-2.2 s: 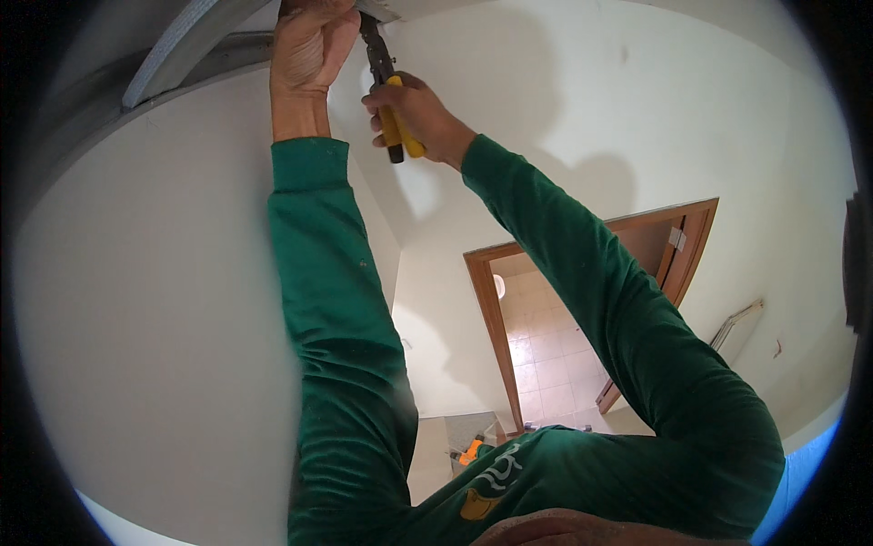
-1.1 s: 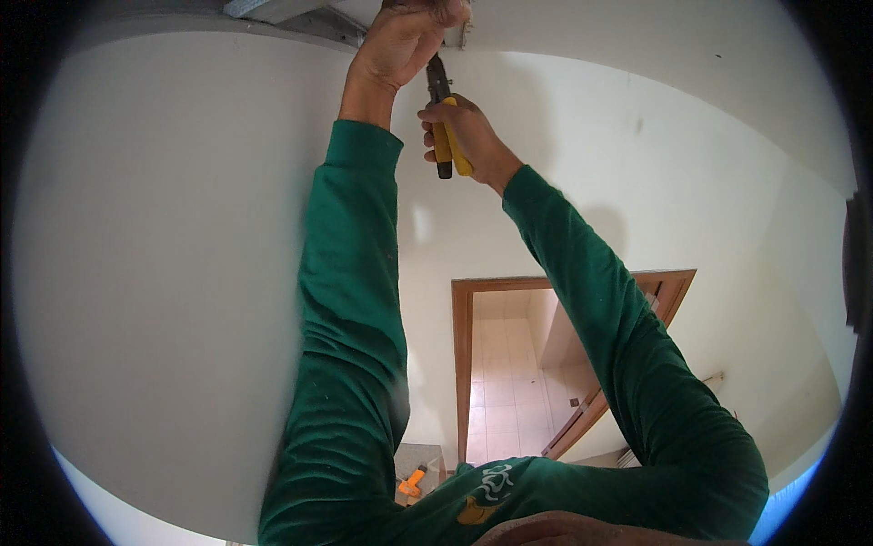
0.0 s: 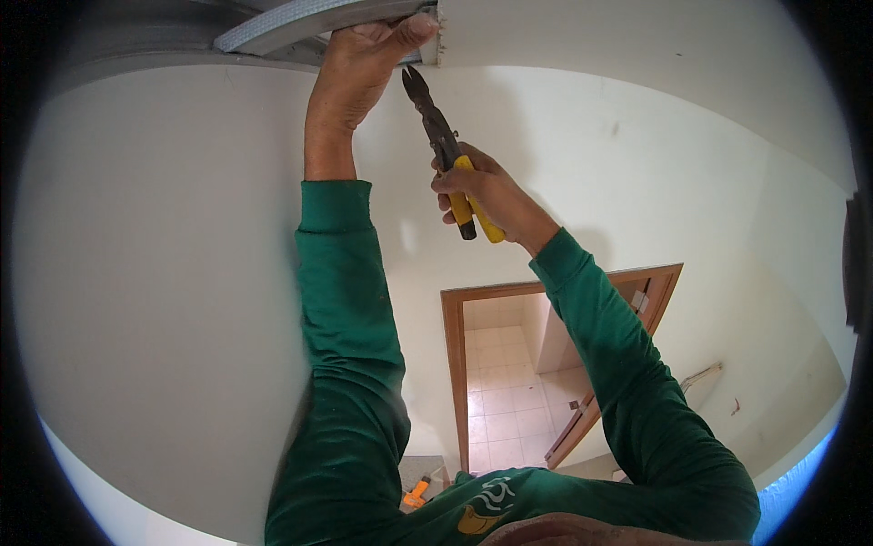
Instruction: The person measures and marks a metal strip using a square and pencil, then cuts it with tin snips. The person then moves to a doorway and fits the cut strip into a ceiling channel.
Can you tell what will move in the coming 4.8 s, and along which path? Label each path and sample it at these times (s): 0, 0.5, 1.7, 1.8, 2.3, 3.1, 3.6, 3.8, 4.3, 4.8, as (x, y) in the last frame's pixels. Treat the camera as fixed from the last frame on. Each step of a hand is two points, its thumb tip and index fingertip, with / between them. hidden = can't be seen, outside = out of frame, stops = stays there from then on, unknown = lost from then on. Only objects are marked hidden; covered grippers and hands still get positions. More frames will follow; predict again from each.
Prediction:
yellow-handled tin snips: (447, 150) (453, 156) (564, 390) (557, 398) (538, 409) (548, 414) (556, 413) (560, 411) (553, 415) (555, 426)
left hand: (411, 30)/(407, 26) (396, 26)/(390, 20) (391, 62)/(324, 11) (394, 64)/(331, 18) (450, 35)/outside (481, 25)/outside (479, 52)/(447, 23) (507, 67)/(477, 34) (525, 66)/(503, 34) (488, 75)/(499, 39)
right hand: (438, 182)/(437, 171) (444, 189)/(442, 177) (550, 413)/(551, 397) (545, 421)/(546, 407) (532, 432)/(531, 424) (543, 438)/(540, 428) (549, 437)/(548, 429) (555, 435)/(552, 432) (549, 441)/(546, 435) (546, 447)/(542, 443)

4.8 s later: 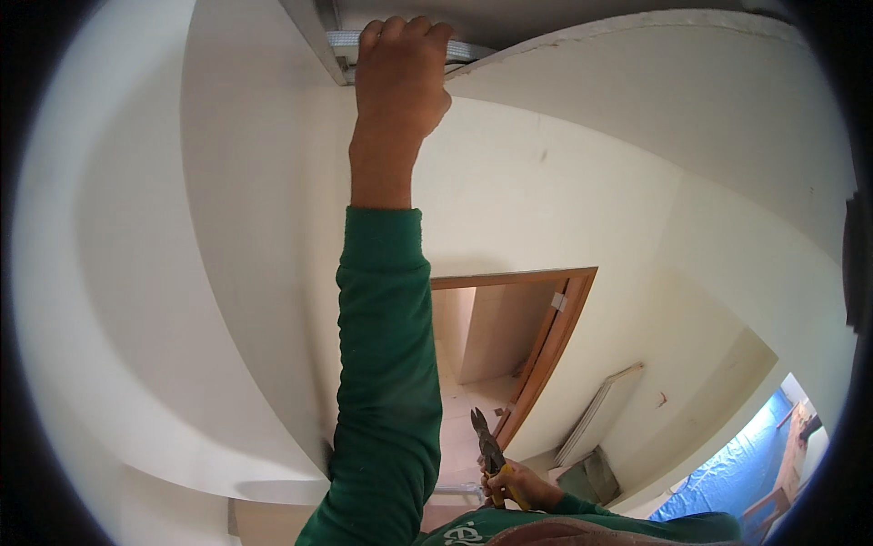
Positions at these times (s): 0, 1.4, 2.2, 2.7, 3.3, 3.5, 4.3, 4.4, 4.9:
yellow-handled tin snips: (492, 456) hidden outside outside outside stops
left hand: (423, 72)/(447, 29) (456, 360)/(445, 339) outside outside outside outside outside outside outside
right hand: (488, 480)/(481, 473) (433, 526)/(417, 518) outside outside outside outside outside outside outside

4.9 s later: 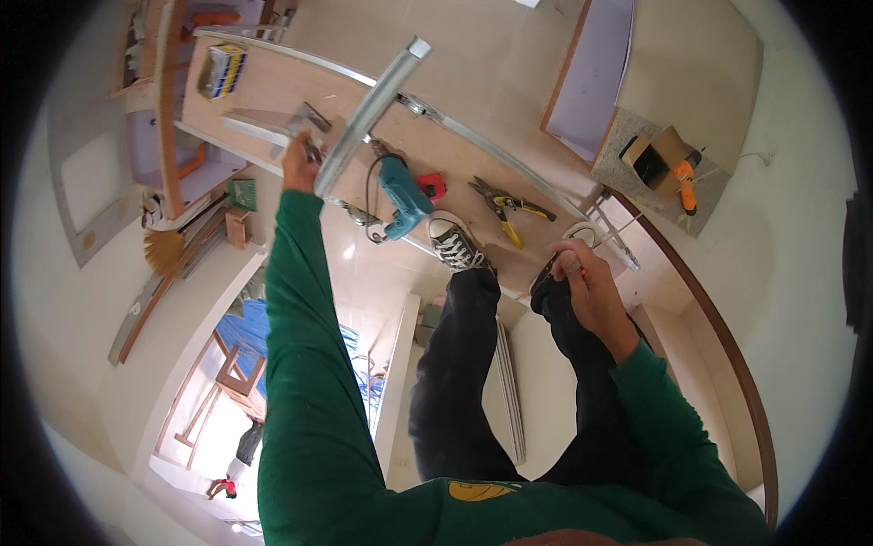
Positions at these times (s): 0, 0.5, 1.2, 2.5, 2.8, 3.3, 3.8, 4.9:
short silver metal strip: (273, 130) (406, 290) hidden hidden hidden hidden hidden hidden
left hand: (307, 128)/(311, 130) (409, 376)/(382, 353) unknown
right hand: (566, 255)/(555, 254) (647, 384)/(639, 352) unknown

